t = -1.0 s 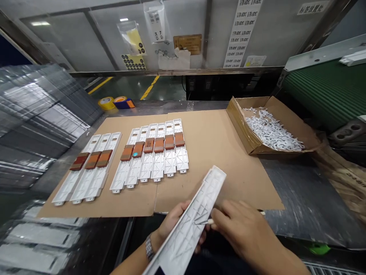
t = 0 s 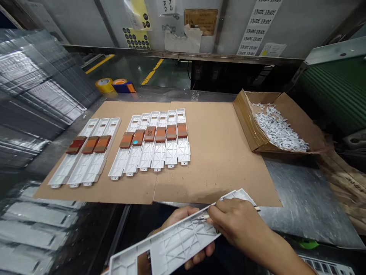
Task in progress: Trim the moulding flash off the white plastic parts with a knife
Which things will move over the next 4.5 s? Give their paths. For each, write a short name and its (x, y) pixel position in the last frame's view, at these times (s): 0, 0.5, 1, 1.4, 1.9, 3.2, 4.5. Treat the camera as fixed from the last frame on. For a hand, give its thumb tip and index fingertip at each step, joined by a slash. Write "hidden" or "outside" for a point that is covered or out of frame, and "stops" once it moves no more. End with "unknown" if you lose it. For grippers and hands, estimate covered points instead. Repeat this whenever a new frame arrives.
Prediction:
white ribbed plastic panel: (182, 241) (176, 236) (166, 212) (85, 189) (102, 183) (117, 160) (96, 168)
craft knife with cream handle: (220, 216) (214, 212) (212, 177) (223, 163) hidden hidden hidden
orange taped weight block: (126, 140) (126, 140) (126, 140) (126, 140) (126, 140) (109, 146) (96, 167)
left hand: (201, 208)/(213, 253) (196, 206)/(205, 245) (173, 189)/(184, 212) (112, 195)/(123, 169) unknown
right hand: (210, 212)/(217, 221) (203, 211)/(210, 218) (211, 179)/(208, 177) (196, 169)/(196, 154) (125, 156)/(110, 152) (115, 154)/(101, 132) (109, 139)/(110, 136)

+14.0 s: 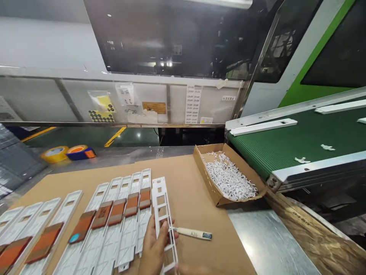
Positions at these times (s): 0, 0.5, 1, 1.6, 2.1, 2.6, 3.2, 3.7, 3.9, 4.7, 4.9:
craft knife with cream handle: (192, 233) (198, 221) (194, 223) (187, 221) (187, 221) (187, 220) (191, 204) (177, 194) (184, 193) (182, 217) (182, 216)
white plastic strip with square cutouts: (164, 225) (179, 254) (178, 257) (179, 250) (177, 247) (177, 247) (178, 247) (178, 247) (178, 247) (179, 256) (179, 256)
left hand: (169, 218)/(164, 212) (173, 258)/(170, 238) outside/(182, 237) (181, 263)/(182, 237) (179, 253)/(182, 240) (180, 252)/(183, 240) (179, 251)/(183, 241) (179, 252)/(183, 240) (179, 253)/(183, 240) (178, 268)/(183, 247) (179, 269)/(184, 247)

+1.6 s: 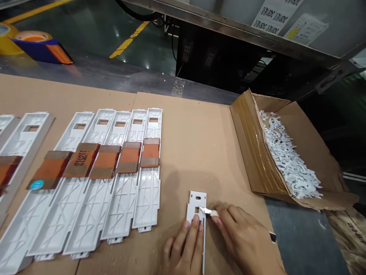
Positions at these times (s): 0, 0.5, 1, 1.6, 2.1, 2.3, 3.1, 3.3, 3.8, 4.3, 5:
craft knife with cream handle: (220, 215) (218, 214) (218, 211) (225, 187) (207, 168) (223, 172) (211, 204) (210, 202) (256, 211) (331, 270) (224, 216)
white plastic strip with square cutouts: (196, 237) (195, 237) (195, 236) (195, 236) (195, 234) (195, 235) (196, 250) (196, 248) (194, 253) (195, 236) (194, 237)
left hand: (196, 249)/(203, 226) (198, 250)/(203, 227) (199, 249)/(203, 228) (198, 245)/(203, 227) (197, 245)/(203, 226) (198, 245)/(203, 226) (194, 261)/(203, 237) (194, 260)/(204, 237) outside/(211, 265) (183, 274)/(201, 238) (209, 265)/(202, 224)
right hand: (218, 216)/(217, 214) (217, 215)/(216, 213) (217, 210)/(218, 212) (213, 195)/(216, 198) (205, 187)/(209, 198) (210, 186)/(216, 196) (204, 204)/(203, 196) (204, 202)/(201, 196) (242, 207)/(235, 196) (307, 269)/(291, 242) (221, 216)/(216, 206)

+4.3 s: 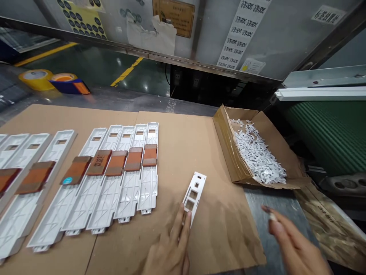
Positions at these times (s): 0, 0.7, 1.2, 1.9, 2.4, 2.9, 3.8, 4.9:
craft knife with cream handle: (273, 219) (207, 197) (204, 197) (207, 192) (207, 172) (189, 160) (206, 199) (204, 198)
left hand: (177, 245)/(190, 216) (199, 241)/(192, 209) (197, 244)/(192, 211) (193, 230)/(192, 212) (192, 228)/(192, 213) (190, 229)/(192, 213) (193, 233)/(192, 210) (191, 233)/(191, 210)
right hand: (261, 224)/(254, 210) (204, 196)/(202, 192) (201, 197)/(200, 194) (202, 189)/(203, 191) (201, 179)/(204, 183) (190, 176)/(192, 182) (203, 197)/(201, 197) (201, 198)/(200, 195)

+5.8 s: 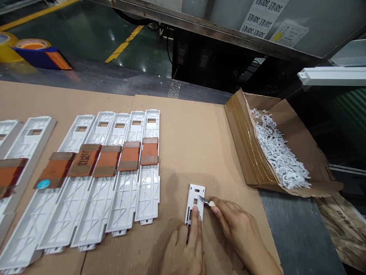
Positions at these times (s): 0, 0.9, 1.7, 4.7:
craft knife with cream handle: (217, 207) (216, 207) (231, 198) outside
long white plastic panel: (339, 76) (339, 76) (339, 76) outside
left hand: (199, 244)/(200, 217) (199, 244)/(199, 216) (188, 241)/(193, 210) unknown
right hand: (217, 206)/(210, 200) (213, 207)/(210, 200) (226, 195)/(223, 186) unknown

